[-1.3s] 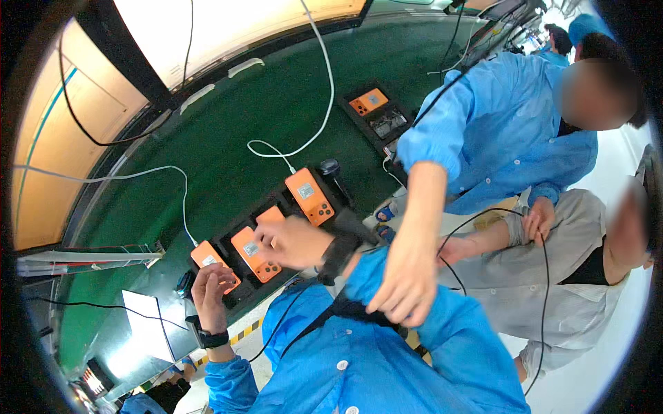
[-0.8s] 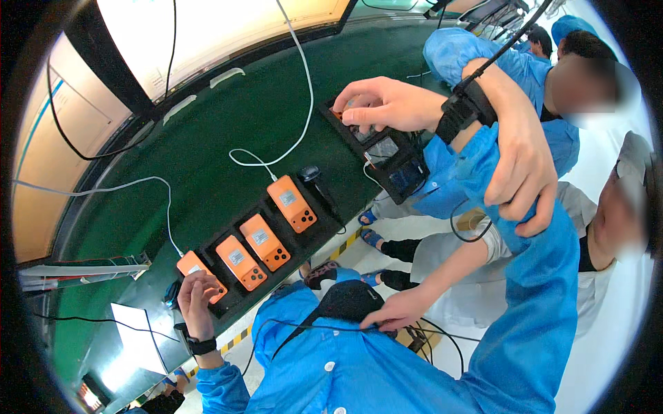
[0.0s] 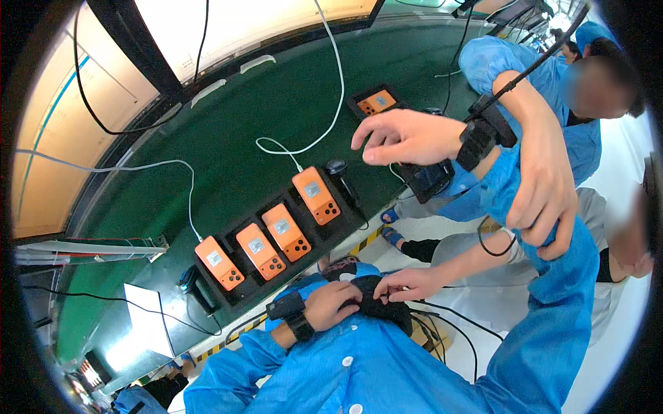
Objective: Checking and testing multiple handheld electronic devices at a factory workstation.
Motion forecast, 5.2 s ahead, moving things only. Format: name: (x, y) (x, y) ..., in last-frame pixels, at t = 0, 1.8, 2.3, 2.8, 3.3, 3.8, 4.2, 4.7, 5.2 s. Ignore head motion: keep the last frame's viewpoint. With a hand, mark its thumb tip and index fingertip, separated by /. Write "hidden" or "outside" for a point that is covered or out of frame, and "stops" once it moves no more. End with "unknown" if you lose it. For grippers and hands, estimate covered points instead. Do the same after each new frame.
left hand: (355, 309)/(360, 298) (338, 316)/(346, 308) (327, 281)/(332, 277) (316, 258)/(318, 256) (306, 264)/(307, 261) (304, 267)/(306, 267) (304, 263)/(307, 259) (266, 240)/(269, 237) (266, 230)/(267, 229)
right hand: (368, 159)/(362, 148) (361, 393)/(356, 376) (329, 288)/(330, 279) (282, 279)/(290, 279) (264, 294)/(271, 290) (258, 309)/(258, 298) (260, 311)/(264, 303) (260, 324)/(261, 312) (259, 360)/(259, 347)

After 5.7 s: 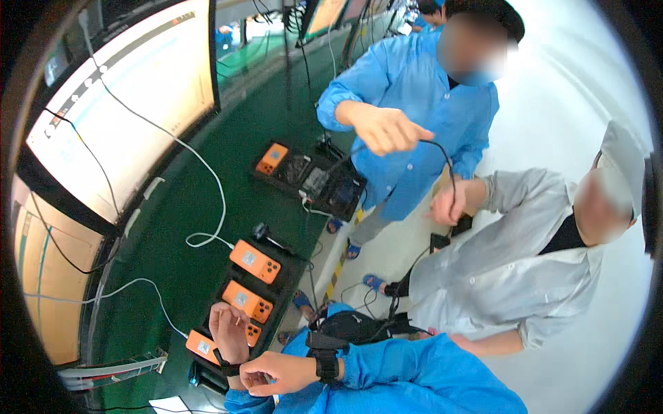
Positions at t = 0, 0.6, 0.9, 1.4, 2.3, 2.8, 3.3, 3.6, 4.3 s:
left hand: (228, 311)/(228, 310) (228, 322)/(228, 321) (224, 328)/(225, 327) (223, 325)/(223, 322) (229, 329)/(228, 325) (227, 330)/(226, 327) (223, 333)/(223, 329) (220, 332)/(221, 330) (236, 296)/(239, 292)
right hand: (252, 393)/(254, 387) (247, 400)/(246, 393) (243, 400)/(241, 394) (241, 395)/(239, 389) (247, 397)/(247, 392) (245, 398)/(244, 393) (240, 399)/(242, 395) (248, 408)/(245, 402) outside

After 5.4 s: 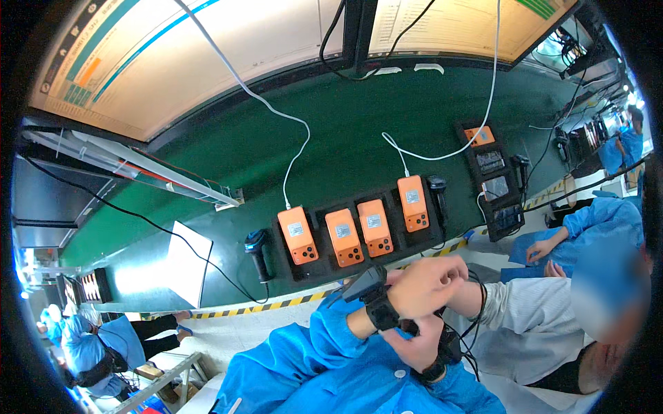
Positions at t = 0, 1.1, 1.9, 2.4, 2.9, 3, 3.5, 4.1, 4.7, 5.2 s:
left hand: (459, 283)/(460, 276) (426, 292)/(433, 274) (366, 351)/(394, 337) (346, 294)/(356, 285) (385, 282)/(393, 274) (381, 268)/(386, 257) (434, 342)/(444, 300) (435, 312)/(434, 300) (412, 303)/(410, 298) (440, 295)/(438, 284)
right hand: (381, 335)/(397, 313) (418, 295)/(426, 291) (526, 264)/(530, 269) (510, 279)/(519, 274) (417, 281)/(424, 271) (397, 284)/(404, 280) (359, 310)/(358, 301) (427, 235)/(422, 235) (379, 245)/(378, 242) (414, 237)/(412, 234)

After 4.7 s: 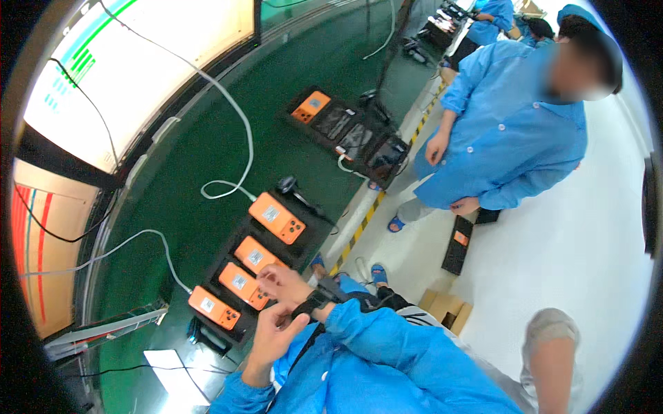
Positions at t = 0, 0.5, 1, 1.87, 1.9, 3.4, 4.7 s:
left hand: (308, 318)/(307, 313) (318, 302)/(312, 292) (268, 371)/(264, 364) (234, 403)/(229, 396) (232, 402)/(226, 395) (219, 403)/(177, 371) (224, 353)/(222, 350)
right hand: (258, 282)/(260, 278) (275, 258)/(276, 255) (228, 330)/(229, 325) (240, 408)/(232, 394) (240, 408)/(230, 395) (251, 401)/(240, 397) (246, 367)/(243, 359)

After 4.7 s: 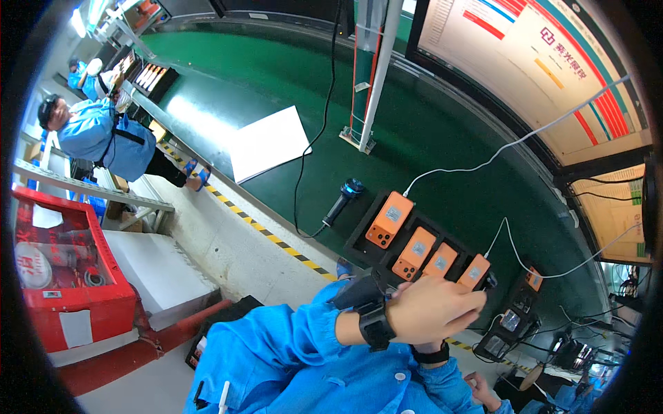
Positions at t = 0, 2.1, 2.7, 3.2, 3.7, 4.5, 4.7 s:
left hand: (473, 316)/(469, 309) (382, 279)/(382, 277) (393, 264)/(392, 261) (384, 279)/(391, 274) (395, 285)/(396, 282) (391, 256)/(391, 250) (391, 261)/(391, 256)
right hand: (408, 307)/(389, 287) (406, 301)/(411, 292) (398, 275)/(403, 270) (392, 283)/(396, 275) (414, 285)/(417, 277) stops

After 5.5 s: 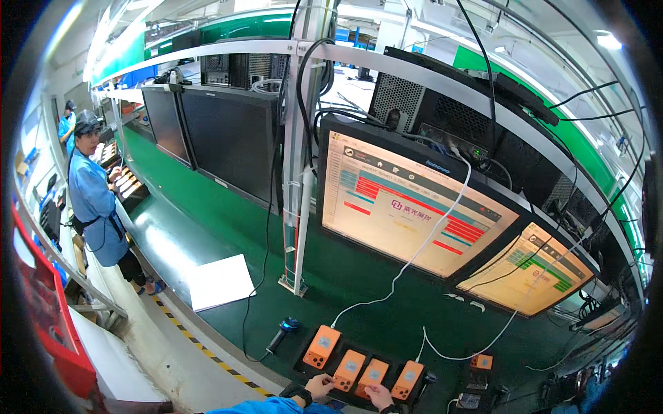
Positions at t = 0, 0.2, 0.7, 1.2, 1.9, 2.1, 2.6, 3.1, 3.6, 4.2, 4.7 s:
white charging cable: (487, 347) (487, 347) (487, 347) (496, 339) (478, 327) (490, 335) (473, 330) (480, 328) (475, 326) (504, 321) (503, 319)
black barcode scanner: (428, 382) (428, 382) (428, 382) (428, 382) (425, 381) (424, 386) (383, 391) (382, 390) (385, 389) (434, 388) (430, 383)
left hand: (335, 384)/(333, 383) (333, 385)/(332, 384) (324, 392)/(326, 390) (309, 397)/(311, 395) (313, 398)/(314, 396) (311, 399)/(313, 396) (334, 395)/(336, 393) (354, 388)/(356, 386) (359, 384)/(362, 380) (367, 387)/(366, 374) (373, 379)/(368, 372)
right hand: (365, 388)/(367, 386) (382, 380)/(387, 377) (406, 373)/(420, 367) (415, 360)/(416, 365) (426, 385)/(434, 387) (417, 390)/(423, 390) (375, 400)/(385, 394) (374, 400)/(382, 395) (378, 399)/(383, 394) (425, 390)/(435, 390) (432, 388)/(423, 391)

